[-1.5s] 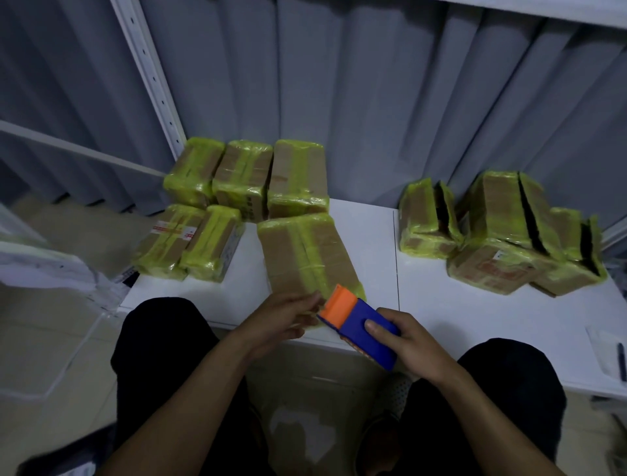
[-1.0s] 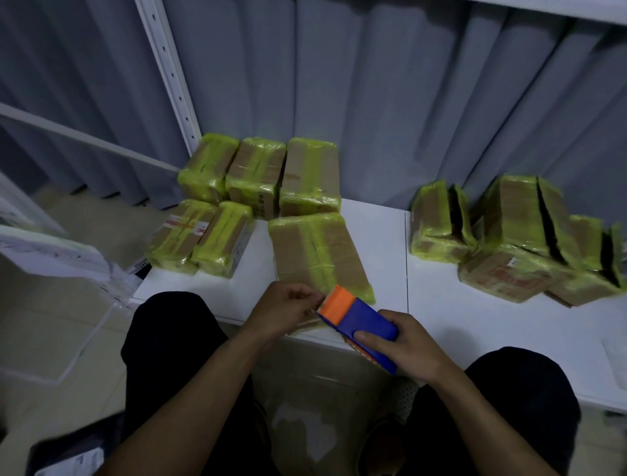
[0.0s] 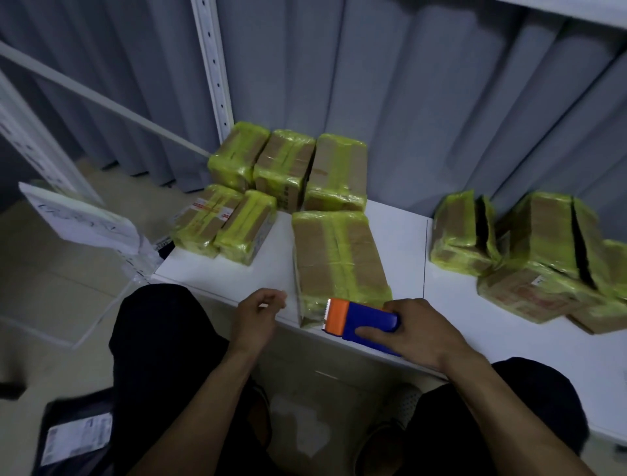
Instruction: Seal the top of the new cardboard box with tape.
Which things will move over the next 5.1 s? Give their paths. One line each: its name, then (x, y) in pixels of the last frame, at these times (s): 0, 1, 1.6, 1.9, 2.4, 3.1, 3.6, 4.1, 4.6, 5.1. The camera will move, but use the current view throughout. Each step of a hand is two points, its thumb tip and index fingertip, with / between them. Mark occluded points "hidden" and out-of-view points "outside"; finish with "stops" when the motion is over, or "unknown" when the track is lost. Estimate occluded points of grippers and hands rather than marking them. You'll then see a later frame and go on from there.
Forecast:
blue and orange tape dispenser: (362, 324) (348, 306) (348, 306) (349, 307) (364, 311) (356, 309) (375, 310) (377, 311) (390, 308) (392, 308)
left hand: (281, 294)/(285, 298) (298, 298)/(283, 289) (312, 309)/(313, 287) (309, 308)/(316, 287) (306, 312)/(311, 290) (289, 317)/(321, 291) (294, 309)/(322, 283) (328, 309)/(335, 294) (330, 301)/(334, 295) (338, 311)/(349, 287)
right hand: (357, 328)/(381, 332) (335, 308)/(365, 299) (336, 307)/(364, 296) (337, 308)/(367, 304) (352, 313)/(384, 304) (345, 311)/(375, 307) (363, 315)/(397, 309) (367, 318)/(399, 309) (379, 318)/(413, 310) (380, 317)/(409, 302)

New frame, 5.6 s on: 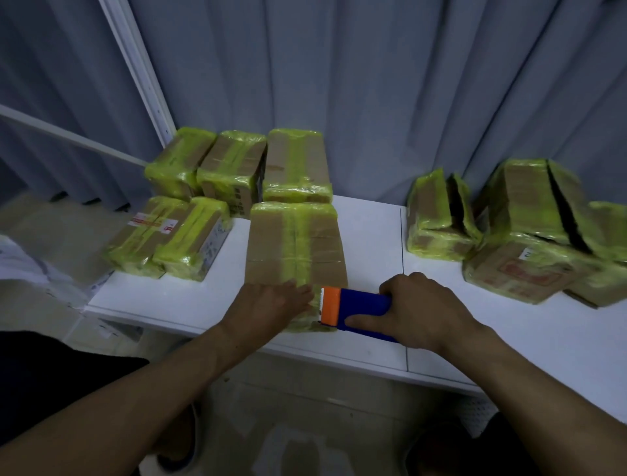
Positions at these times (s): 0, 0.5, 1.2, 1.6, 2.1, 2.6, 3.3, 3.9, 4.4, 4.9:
blue and orange tape dispenser: (359, 310) (376, 313) (405, 325) (417, 342) (413, 354) (381, 343) (368, 331) (408, 295) (406, 284) (416, 291)
large yellow-taped cardboard box: (296, 260) (293, 263) (298, 265) (298, 271) (296, 274) (300, 272) (301, 276) (313, 281) (347, 299) (359, 280)
left hand: (302, 314)/(306, 301) (304, 320)/(313, 301) (323, 318)/(326, 309) (312, 324)/(315, 322) (302, 330)/(306, 325) (307, 343)/(333, 338) (313, 338)/(331, 328) (334, 350)/(345, 300) (318, 295)/(327, 281) (353, 333)/(350, 289)
right hand: (346, 322)/(383, 310) (362, 325)/(397, 309) (395, 340)/(434, 335) (408, 357)/(440, 350) (410, 370)/(435, 364) (371, 352)/(395, 340) (358, 339)/(389, 326) (394, 294)/(439, 314) (389, 291)/(431, 303) (405, 297)/(447, 316)

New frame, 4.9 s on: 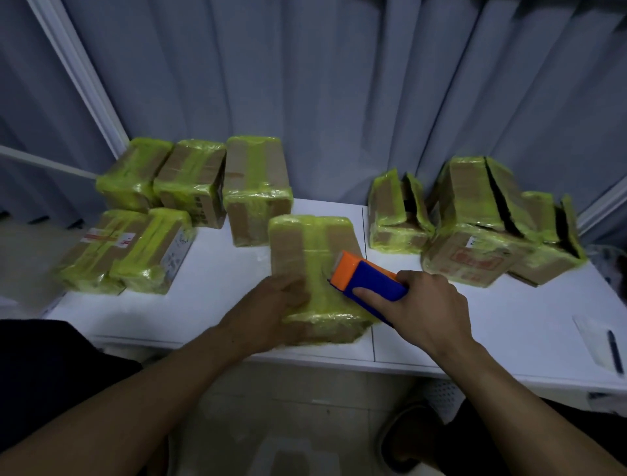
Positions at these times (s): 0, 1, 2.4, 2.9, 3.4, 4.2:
blue and orange tape dispenser: (369, 283) (344, 300) (318, 325) (329, 320) (334, 308) (339, 306)
left hand: (316, 328)/(312, 287) (266, 323)/(288, 290) (250, 302)/(255, 304) (234, 302)/(234, 306) (275, 294)/(271, 293) (295, 308)/(298, 289)
right hand: (359, 290)/(399, 303) (336, 305)/(376, 320) (311, 334)/(345, 339) (313, 328)/(362, 328) (315, 315)/(360, 305) (323, 313)/(364, 305)

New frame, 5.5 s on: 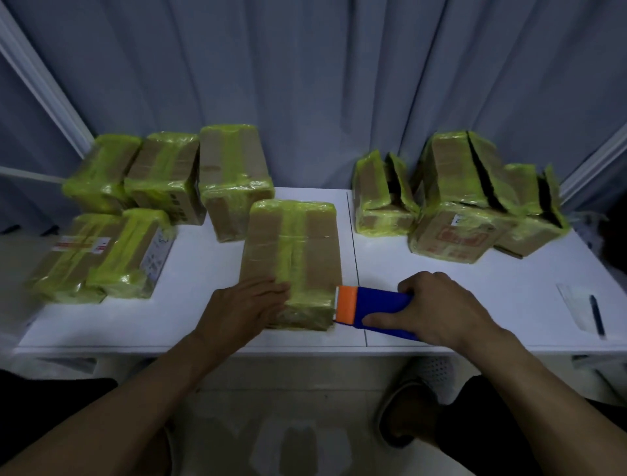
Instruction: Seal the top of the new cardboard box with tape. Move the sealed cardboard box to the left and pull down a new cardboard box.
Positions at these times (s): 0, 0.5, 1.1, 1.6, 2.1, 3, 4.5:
blue and orange tape dispenser: (375, 309) (384, 320) (361, 313) (361, 292) (302, 287) (349, 232) (392, 197)
large yellow-taped cardboard box: (292, 262) (288, 264) (284, 261) (278, 266) (198, 277) (174, 258) (174, 258)
small yellow-taped cardboard box: (384, 195) (384, 195) (384, 195) (384, 195) (384, 195) (384, 195) (342, 239)
left hand: (281, 307)/(286, 298) (267, 307)/(275, 291) (305, 325)/(326, 302) (293, 330)/(321, 305) (222, 323)/(249, 302) (296, 268)/(276, 248) (324, 261)/(318, 263)
right hand: (362, 319)/(406, 314) (373, 331)/(402, 320) (353, 323)/(383, 302) (352, 300)/(385, 283) (291, 295)/(334, 297) (337, 221)/(373, 250) (390, 177)/(396, 206)

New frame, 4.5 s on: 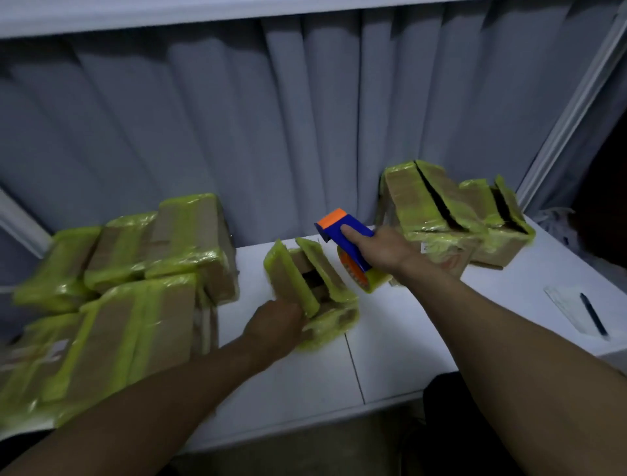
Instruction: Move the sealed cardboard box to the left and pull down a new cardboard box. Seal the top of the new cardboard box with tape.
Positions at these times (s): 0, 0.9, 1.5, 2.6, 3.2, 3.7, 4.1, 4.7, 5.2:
blue and orange tape dispenser: (351, 240) (359, 274) (350, 297) (335, 294) (321, 307) (324, 312) (340, 323) (337, 325) (331, 331)
small yellow-taped cardboard box: (312, 292) (337, 342) (333, 356) (312, 360) stops
left hand: (298, 319)/(293, 322) (320, 375)/(317, 361) (314, 361)/(303, 340) (273, 291)/(283, 294) (269, 288)/(277, 302) (232, 297)/(237, 306) (236, 322)/(239, 328) (241, 343)/(245, 348) (275, 355)/(268, 371)
right hand: (343, 223)/(358, 248) (349, 258)/(374, 279) (339, 281)/(363, 303) (326, 307)/(338, 304) (323, 333)/(327, 317) (321, 337)/(336, 317) (326, 329)/(356, 327) (322, 335)/(354, 323) (313, 345)/(345, 325)

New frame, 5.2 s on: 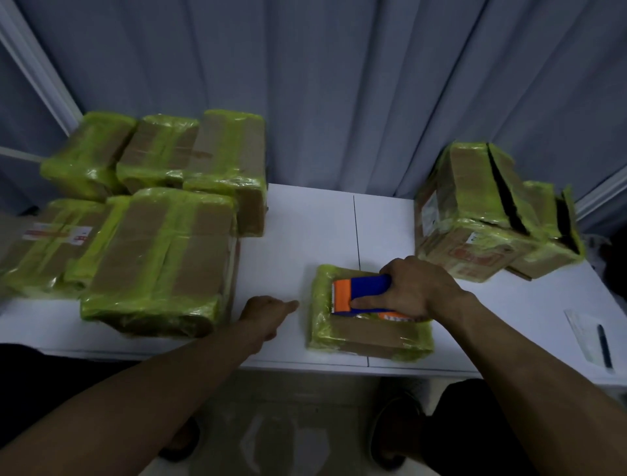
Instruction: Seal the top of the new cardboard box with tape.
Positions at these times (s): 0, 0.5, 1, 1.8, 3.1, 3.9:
small yellow-taped cardboard box: (370, 318) (370, 318) (370, 318) (370, 318) (360, 323) (358, 322)
left hand: (297, 300)/(286, 312) (309, 297)/(311, 305) (326, 301)/(314, 265) (335, 329)/(341, 275) (312, 333)/(302, 282) (313, 330)/(298, 275)
right hand: (350, 303)/(378, 292) (349, 302)/(378, 291) (359, 287)/(386, 290) (368, 293)/(391, 292) (351, 292)/(372, 311) (365, 288)/(385, 309)

